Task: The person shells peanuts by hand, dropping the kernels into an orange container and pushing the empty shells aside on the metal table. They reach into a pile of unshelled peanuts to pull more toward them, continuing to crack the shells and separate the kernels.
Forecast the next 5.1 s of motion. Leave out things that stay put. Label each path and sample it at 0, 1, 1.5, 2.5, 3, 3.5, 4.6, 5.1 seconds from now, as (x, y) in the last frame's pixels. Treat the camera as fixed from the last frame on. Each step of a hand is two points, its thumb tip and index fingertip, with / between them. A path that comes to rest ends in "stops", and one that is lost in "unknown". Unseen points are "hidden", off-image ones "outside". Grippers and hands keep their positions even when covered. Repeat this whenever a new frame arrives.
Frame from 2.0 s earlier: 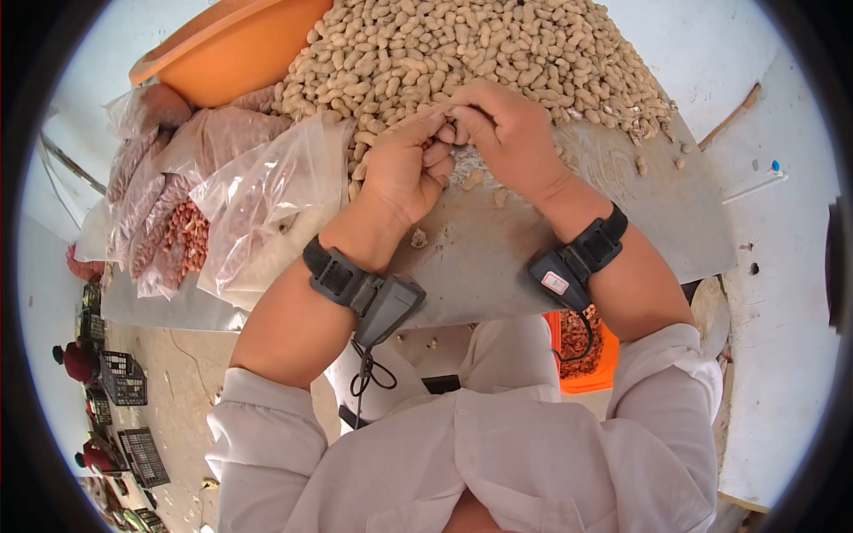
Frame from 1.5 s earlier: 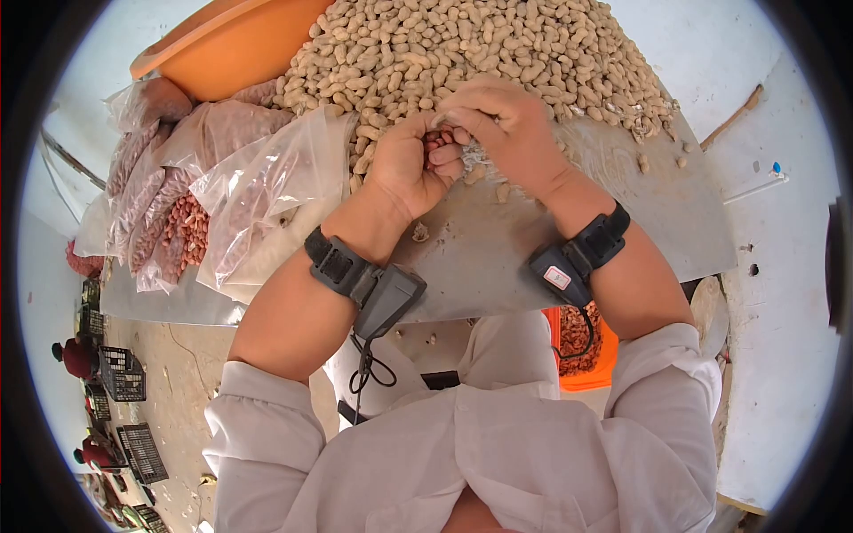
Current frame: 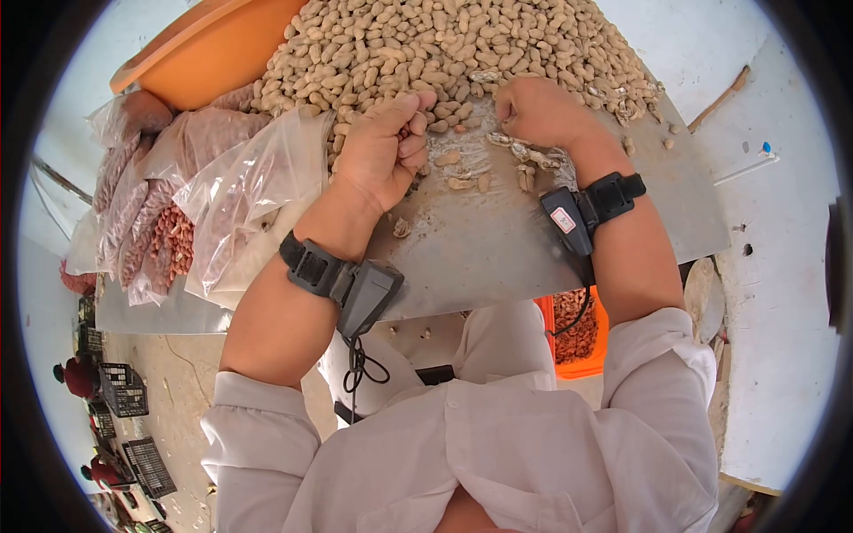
peanut pod: hidden (448, 97) (435, 96) (430, 100) (435, 92) (430, 104) (433, 109) (439, 125)
left hand: (411, 98)/(432, 99) (439, 103)/(448, 93) (429, 99)/(439, 86) (424, 98)/(436, 101) (424, 94)/(445, 91) (432, 104)/(443, 110) (414, 102)/(425, 109) (424, 108)/(443, 105)
right hand: (514, 124)/(511, 116) (452, 85)/(446, 94) (446, 97)/(437, 92) (439, 101)/(420, 90) (442, 95)/(426, 73) (426, 108)/(412, 100) (447, 114)/(426, 100) (446, 122)/(436, 109)

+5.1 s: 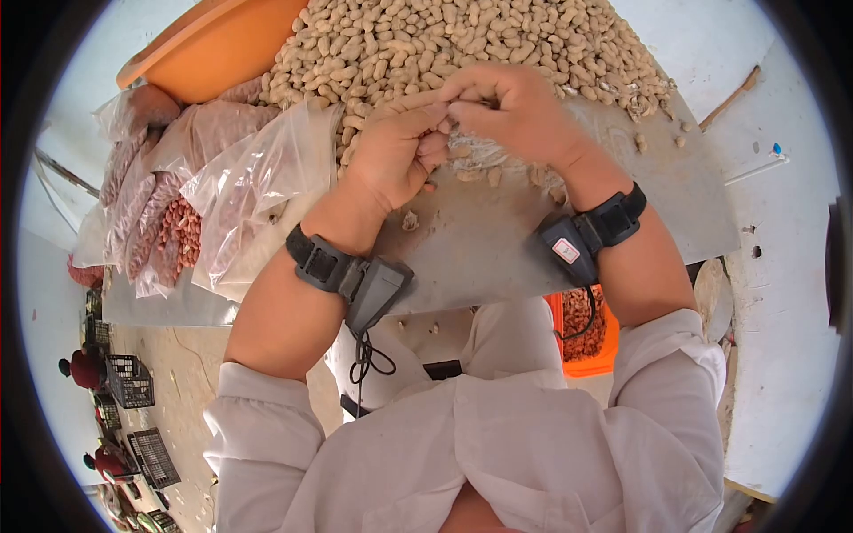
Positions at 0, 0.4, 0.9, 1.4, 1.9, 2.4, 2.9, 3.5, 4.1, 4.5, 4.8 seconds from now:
handful of red peanut kernels: hidden hidden hidden (425, 128) (409, 122) hidden hidden (408, 113) (417, 120) (422, 125) (426, 127)
left hand: (434, 100)/(453, 98) (383, 77)/(398, 67) (394, 81)/(414, 72) (427, 84)/(458, 100) (414, 83)/(441, 89) (443, 96)/(452, 85) (442, 89)/(451, 89) (441, 99)/(447, 106) (424, 83)/(441, 91) (422, 93)/(433, 101) (428, 98)/(433, 112)
right hand: (456, 115)/(446, 102) (451, 179)/(449, 174) (445, 185)/(443, 182) (456, 94)/(453, 91) (522, 109)/(516, 98) (466, 92)/(455, 89) (461, 93)/(447, 74) (439, 105)/(428, 95) (453, 98)/(440, 78) (454, 104)/(442, 92) (456, 105)/(442, 90)

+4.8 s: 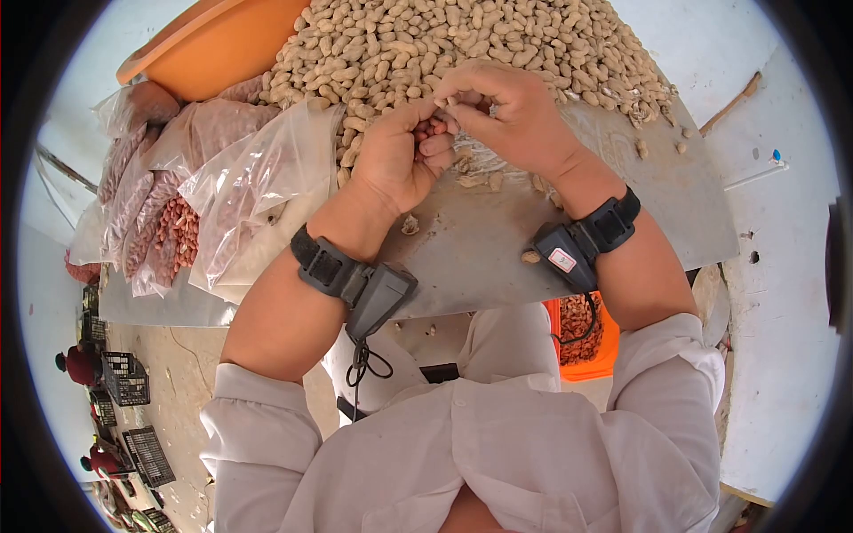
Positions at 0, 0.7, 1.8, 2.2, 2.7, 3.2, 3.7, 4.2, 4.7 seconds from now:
handful of red peanut kernels: (428, 131) (404, 123) hidden hidden hidden hidden (423, 130) (424, 129) (407, 121)
left hand: (430, 100)/(435, 116) (409, 83)/(430, 88) (447, 100)/(457, 94) (443, 98)/(457, 99) (440, 106)/(453, 111) (444, 105)/(444, 111) (434, 102)/(437, 111) (429, 101)/(435, 110) (413, 91)/(428, 89)
right hand: (459, 108)/(446, 93) (498, 111)/(483, 109) (464, 93)/(451, 86) (462, 96)/(448, 87) (455, 100)/(434, 93) (457, 91)/(442, 92) (451, 97)/(435, 92) (450, 102)/(434, 90) (491, 98)/(492, 97)

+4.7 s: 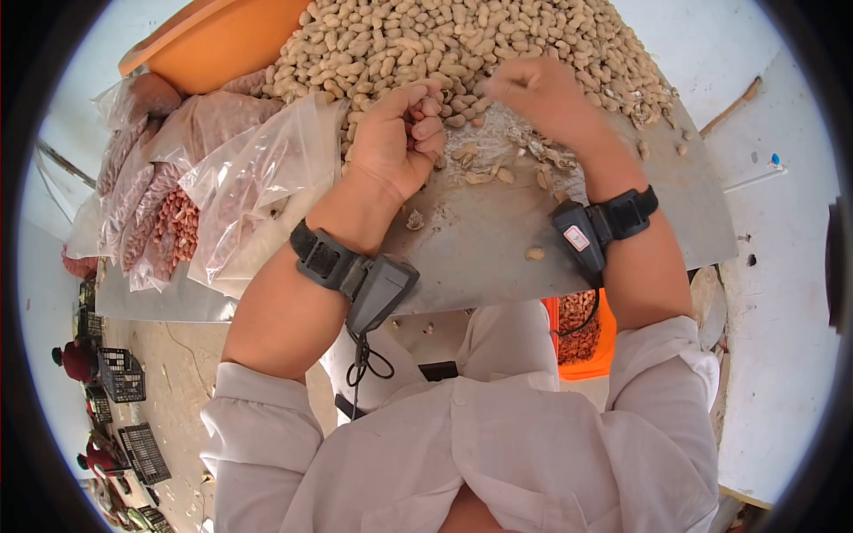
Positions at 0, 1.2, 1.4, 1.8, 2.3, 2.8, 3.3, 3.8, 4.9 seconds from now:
handful of red peanut kernels: (414, 116) (428, 120) (427, 120) hidden hidden hidden hidden (431, 119) (418, 118)
peanut pod: hidden hidden (479, 91) (460, 85) (459, 97) (463, 100) (462, 81) (453, 88) hidden
left hand: (422, 86)/(436, 85) (434, 86)/(450, 97) (436, 85)/(450, 95) (450, 91)/(459, 82) (463, 100)/(469, 106) (459, 95)/(467, 106) (437, 79)/(456, 83) (433, 89)/(440, 100) (422, 81)/(437, 85)
right hand: (498, 95)/(499, 95) (487, 113)/(474, 101) (488, 92)/(479, 82) (474, 88)/(469, 78) (460, 105)/(449, 98) (466, 112)/(447, 93) (468, 90)/(456, 67) (466, 102)/(448, 70) (465, 117)/(459, 108)

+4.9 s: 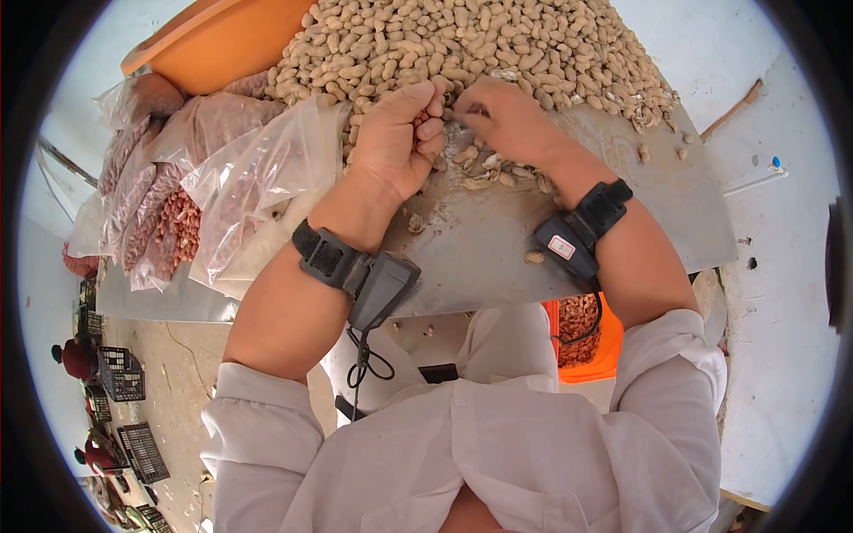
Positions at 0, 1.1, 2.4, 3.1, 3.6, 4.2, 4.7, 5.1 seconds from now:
handful of red peanut kernels: (420, 121) hidden hidden (444, 133) (440, 138) (422, 121) (429, 137) hidden
peanut pod: (450, 116) (457, 92) (462, 99) (466, 105) hidden hidden hidden hidden
peanut pod: hidden hidden hidden hidden hidden (474, 115) (469, 99) (464, 92)
left hand: (424, 84)/(439, 89) (447, 95)/(461, 100) (452, 98)/(450, 103) (453, 106)/(456, 118) (456, 114)/(473, 105) (429, 91)/(451, 89) (449, 99)/(457, 91) (455, 97)/(463, 92)
right hand: (466, 120)/(460, 111) (468, 90)/(447, 84) (473, 75)/(455, 82) (487, 73)/(489, 76) (492, 135)/(485, 126) (483, 126)/(476, 112) (480, 101)/(472, 91) (474, 83)/(466, 80)

